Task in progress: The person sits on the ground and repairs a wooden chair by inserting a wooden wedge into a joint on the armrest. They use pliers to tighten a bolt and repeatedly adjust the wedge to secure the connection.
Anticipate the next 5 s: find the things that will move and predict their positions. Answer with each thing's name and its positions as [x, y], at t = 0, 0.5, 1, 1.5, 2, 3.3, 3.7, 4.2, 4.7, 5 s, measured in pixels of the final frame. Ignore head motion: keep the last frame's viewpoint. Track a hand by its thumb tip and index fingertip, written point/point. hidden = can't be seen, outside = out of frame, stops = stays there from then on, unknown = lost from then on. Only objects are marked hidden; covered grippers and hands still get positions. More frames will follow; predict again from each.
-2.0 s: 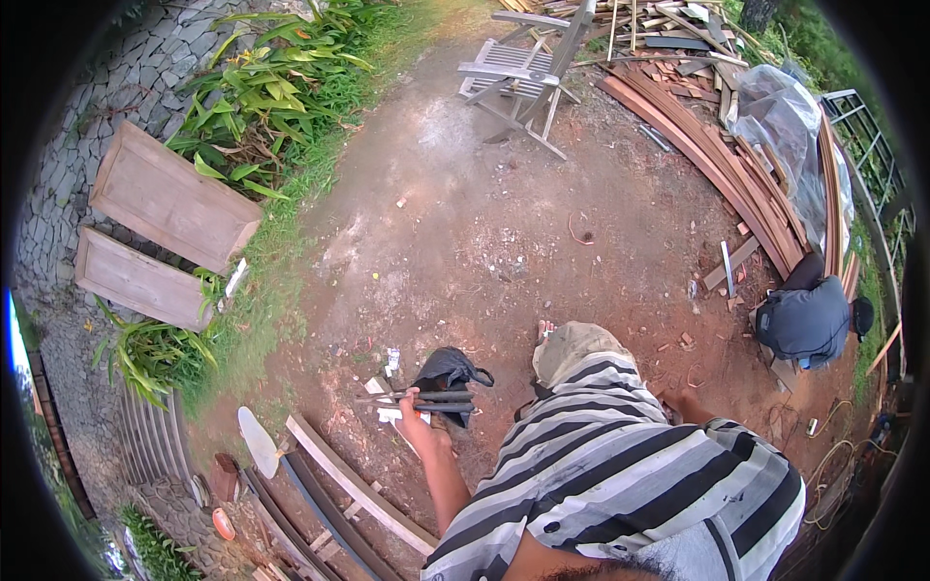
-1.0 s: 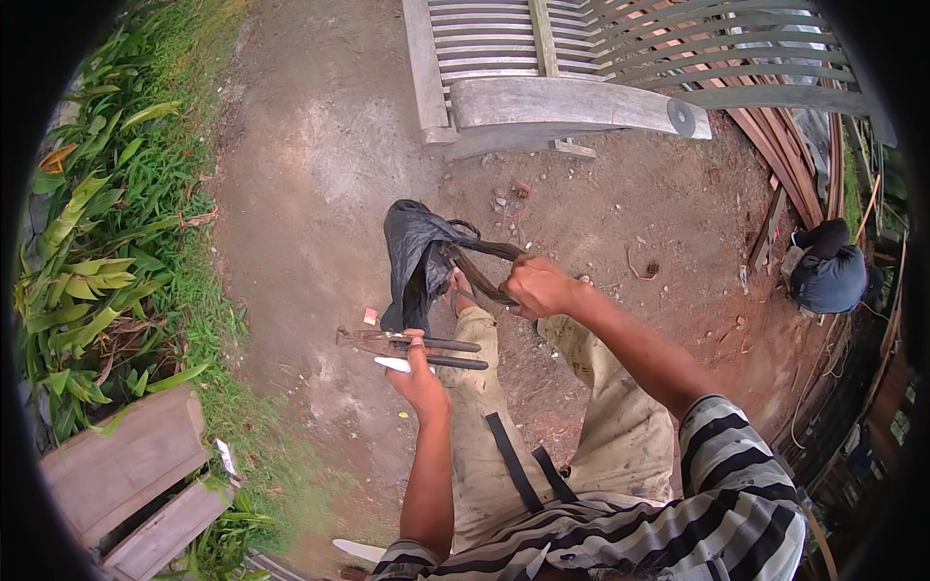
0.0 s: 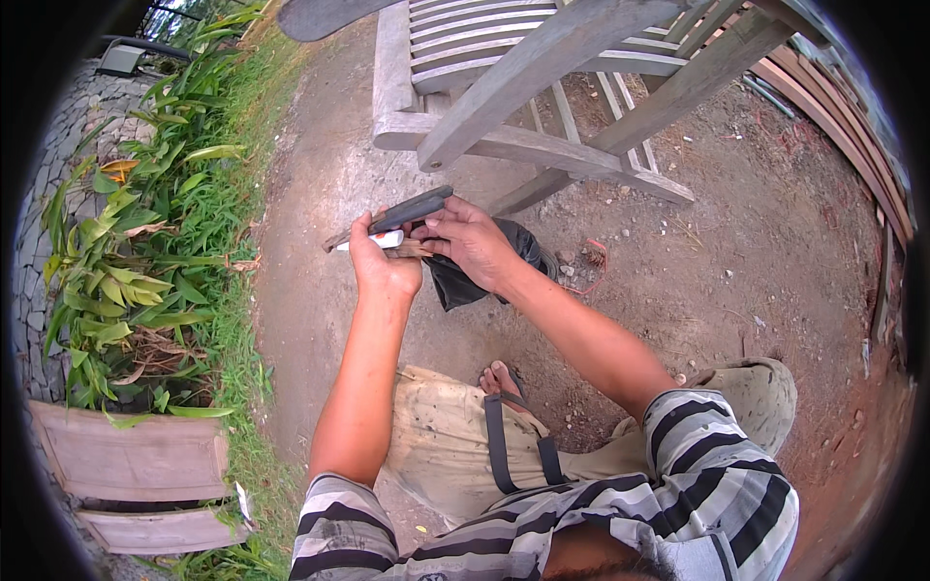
black plastic bag: [480, 270] [420, 287] [384, 269] [443, 291] stops
black-handled pliers: [389, 219] [328, 215] [369, 294] [428, 325] [453, 334] stops
small white glue bottle: [381, 241] [312, 244] [361, 297] [414, 324] [445, 342] stops
small wooden wedge: [408, 250] [396, 250] [485, 235] [499, 261] [384, 223] [698, 46] [693, 64] [709, 72] [723, 79] [718, 74]
wooden armrest support strut: [523, 76] [523, 76] [523, 76] [523, 76] [523, 76] [517, 35] [524, 47] [563, 81] [569, 75] [548, 64]
curved gray wooden armrest: [334, 12] [334, 12] [334, 12] [334, 12] [334, 12] outside outside outside outside outside
left hand: [364, 213]/[384, 207] [294, 208]/[317, 202] [378, 285]/[383, 285] [431, 329]/[431, 325] [401, 291]/[404, 281] outside outside outside outside/[581, 44] [609, 26]/[580, 39]
right hand: [430, 222]/[419, 203] [401, 259]/[386, 232] [476, 233]/[464, 219] [490, 262]/[480, 254] [386, 248]/[355, 200] outside [668, 15]/[674, 17] [716, 44]/[690, 38] [740, 48]/[701, 36] [750, 38]/[693, 19]

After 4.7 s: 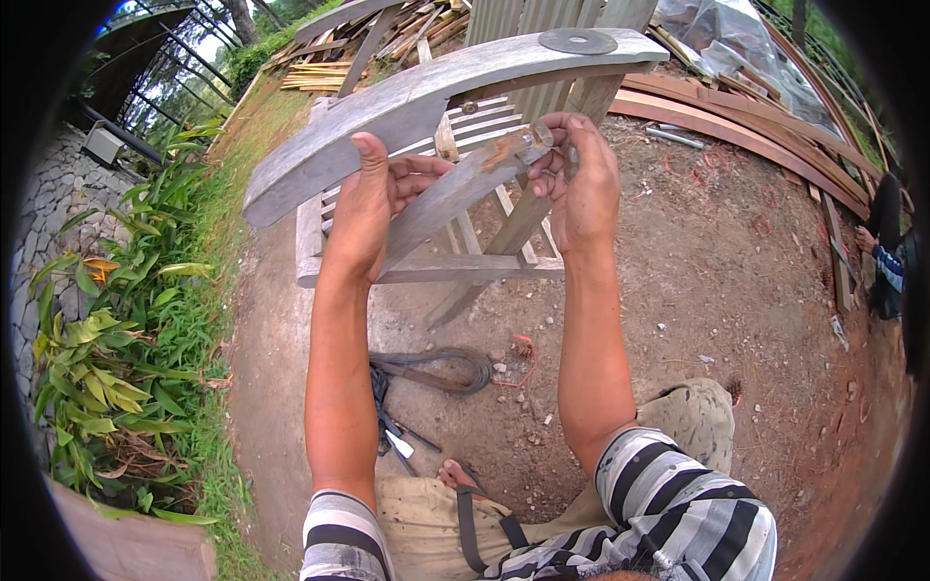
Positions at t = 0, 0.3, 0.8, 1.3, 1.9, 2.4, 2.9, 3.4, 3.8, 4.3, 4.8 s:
small wooden wedge: [568, 157] [557, 156] [581, 146] [570, 146] [535, 158] [535, 158] [532, 149] [526, 153] [515, 137] [503, 124] [496, 123]
wooden armrest support strut: [456, 192] [439, 186] [474, 195] [480, 193] [468, 200] [477, 204] [482, 196] [448, 198] [428, 186] [401, 188] [390, 187]
curved gray wooden armrest: [436, 87] [407, 62] stops
left hand: [356, 129]/[442, 171] [442, 157]/[437, 168] [479, 190]/[461, 204] [477, 197]/[459, 203] [479, 198]/[457, 205] [483, 198]/[460, 209] [489, 188]/[464, 168] [481, 197]/[450, 149] [488, 170]/[466, 123] [482, 129]/[455, 105] [467, 132]/[447, 108]
right hand: [577, 119]/[542, 123] [575, 106]/[529, 111] [631, 128]/[599, 117] [588, 140]/[568, 128] [535, 155]/[535, 145] [520, 165]/[527, 147] [541, 144]/[535, 102] [516, 177]/[513, 122] [510, 161]/[511, 106] [497, 146]/[504, 96] [488, 142]/[497, 97]

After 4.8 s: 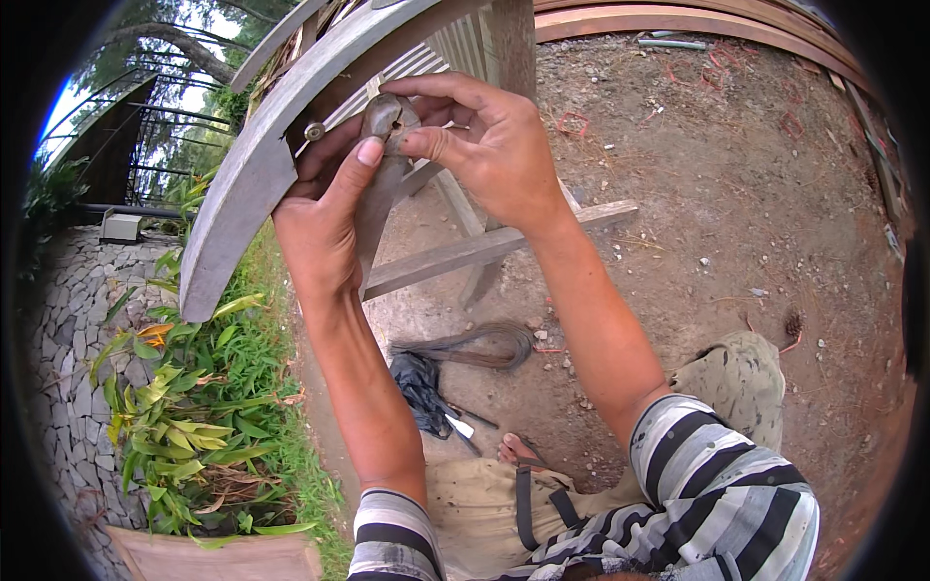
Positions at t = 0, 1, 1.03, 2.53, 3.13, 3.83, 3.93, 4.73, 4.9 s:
small wooden wedge: [398, 122] [371, 137] [372, 135] [397, 129] [386, 121] [417, 122] [419, 127] [420, 125] [407, 123]
wooden armrest support strut: [375, 192] [349, 204] [349, 203] [368, 212] [363, 202] [385, 189] stops
left hand: [372, 145]/[356, 121] [314, 158]/[315, 132] [315, 157]/[316, 133] [359, 140]/[350, 132] [370, 134]/[353, 110] [414, 153]/[388, 118] [422, 163]/[388, 122] [412, 151]/[393, 125] [377, 144]/[375, 120]
right hand: [394, 148]/[390, 92] [366, 164]/[375, 112] [367, 163]/[375, 111] [383, 162]/[376, 100] [377, 149]/[377, 92] [415, 146]/[407, 98] [418, 148]/[409, 100] [418, 148]/[412, 99] [405, 145]/[397, 96]

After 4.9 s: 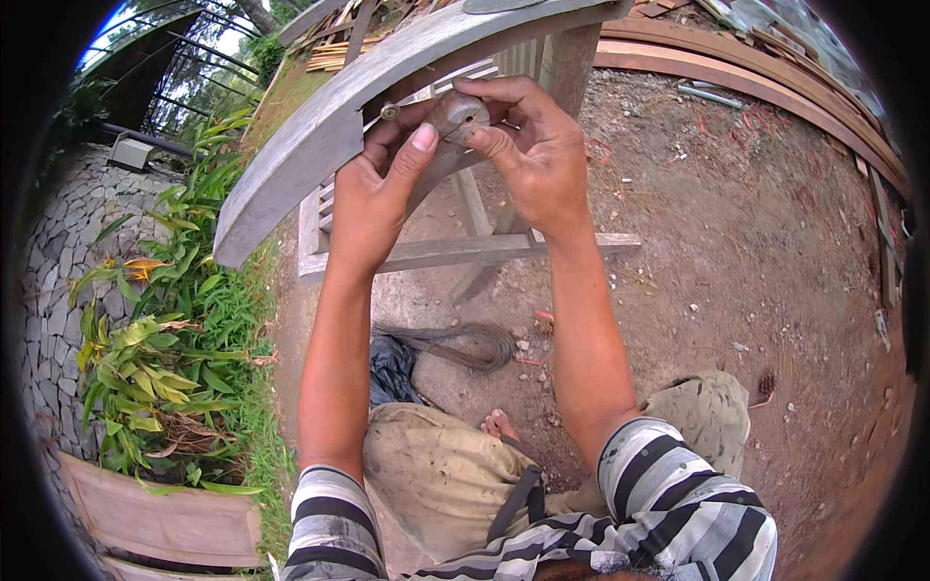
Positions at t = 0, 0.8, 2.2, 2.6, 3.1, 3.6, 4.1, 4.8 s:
small wooden wedge: [462, 116] [413, 90] [488, 121] [527, 151] [533, 167] [537, 156] [580, 139] [568, 137]
wooden armrest support strut: [430, 171] [380, 174] [444, 176] [467, 194] [479, 201] [489, 192] [491, 185] [495, 186]
left hand: [430, 128]/[428, 105] [357, 124]/[408, 114] [404, 168]/[422, 164] [470, 208]/[456, 176] [484, 219]/[483, 171] [514, 192]/[501, 156] [509, 188]/[505, 150] [506, 190]/[499, 157]
right hand: [455, 135]/[459, 89] [410, 99]/[409, 52] [490, 135]/[500, 88] [534, 162]/[539, 124] [544, 172]/[543, 146] [544, 162]/[547, 137] [595, 121]/[580, 117] [590, 125]/[570, 114]

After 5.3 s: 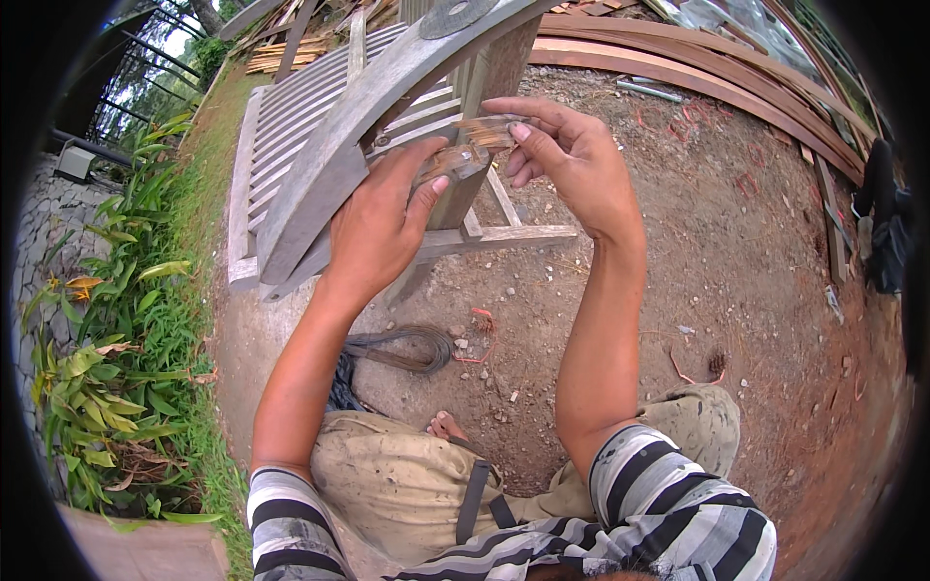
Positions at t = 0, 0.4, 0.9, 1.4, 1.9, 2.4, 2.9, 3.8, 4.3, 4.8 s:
small wooden wedge: [493, 132] [499, 122] [504, 113] [495, 83] [494, 106] [532, 101] [500, 111] [428, 140] [351, 120] [361, 114]
wooden armrest support strut: [430, 174] [426, 174] [420, 173] [411, 159] [424, 163] [422, 168] [415, 164] [330, 175] [273, 168] [278, 176]
curved gray wooden armrest: [360, 113] [360, 113] [360, 113] [360, 113] [360, 113] [360, 113] [360, 113] [311, 82] [282, 44] [305, 48]
left hand: [443, 179]/[437, 140] [440, 177]/[435, 141] [439, 174]/[434, 141] [426, 158]/[408, 119] [435, 165]/[415, 120] [439, 169]/[424, 131] [400, 177]/[405, 147] [280, 193]/[231, 135] [209, 140]/[158, 102] [224, 148]/[178, 110]
right hand: [516, 129]/[493, 104] [517, 134]/[492, 102] [512, 123]/[502, 97] [521, 95]/[509, 56] [529, 122]/[506, 84] [524, 101]/[519, 98] [452, 164]/[458, 129] [394, 122]/[413, 96] [315, 96]/[335, 68] [324, 92]/[344, 71]

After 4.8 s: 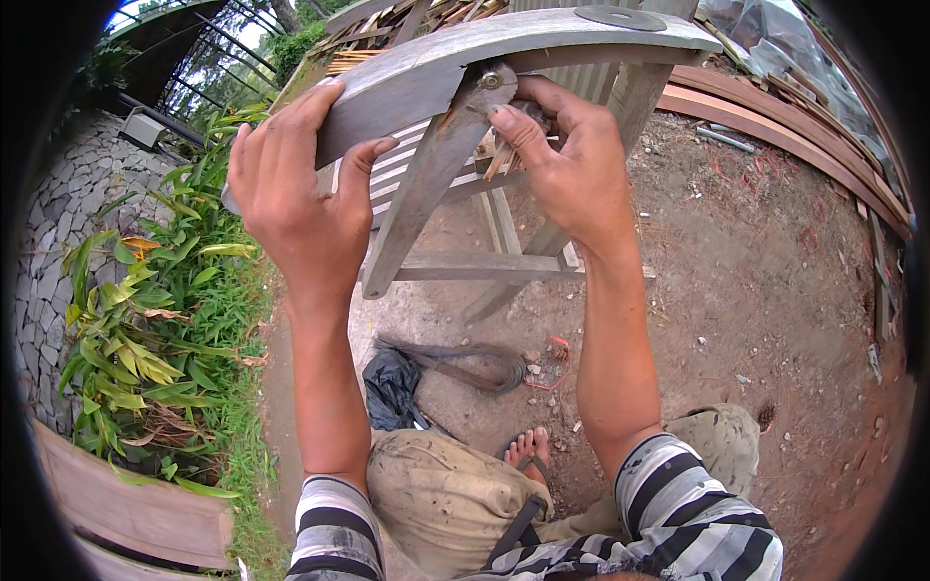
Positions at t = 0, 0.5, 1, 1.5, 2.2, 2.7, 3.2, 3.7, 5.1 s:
small wooden wedge: [514, 139] [529, 133] [536, 128] [520, 85] [487, 91] [486, 93] [525, 44] [610, 126] hidden
wooden armrest support strut: [427, 177] [448, 161] [451, 155] [452, 160] [454, 164] [451, 163] [462, 155] [459, 156] [478, 180]
curved gray wooden armrest: [450, 64] [442, 71] [437, 78] stops
left hand: [378, 137]/[342, 86] [389, 160]/[348, 130] [463, 182]/[405, 138] [467, 183]/[409, 140] [467, 186]/[415, 139] [465, 183]/[415, 132] [469, 185]/[435, 131] [471, 178]/[429, 133] [507, 168]/[424, 138]
right hand: [489, 112]/[499, 96] [498, 110]/[505, 95] [509, 109]/[523, 101] [513, 107]/[528, 60] [501, 109]/[503, 70] [489, 109]/[499, 68] [558, 50]/outside [545, 98]/[550, 78] [495, 96]/[526, 99]

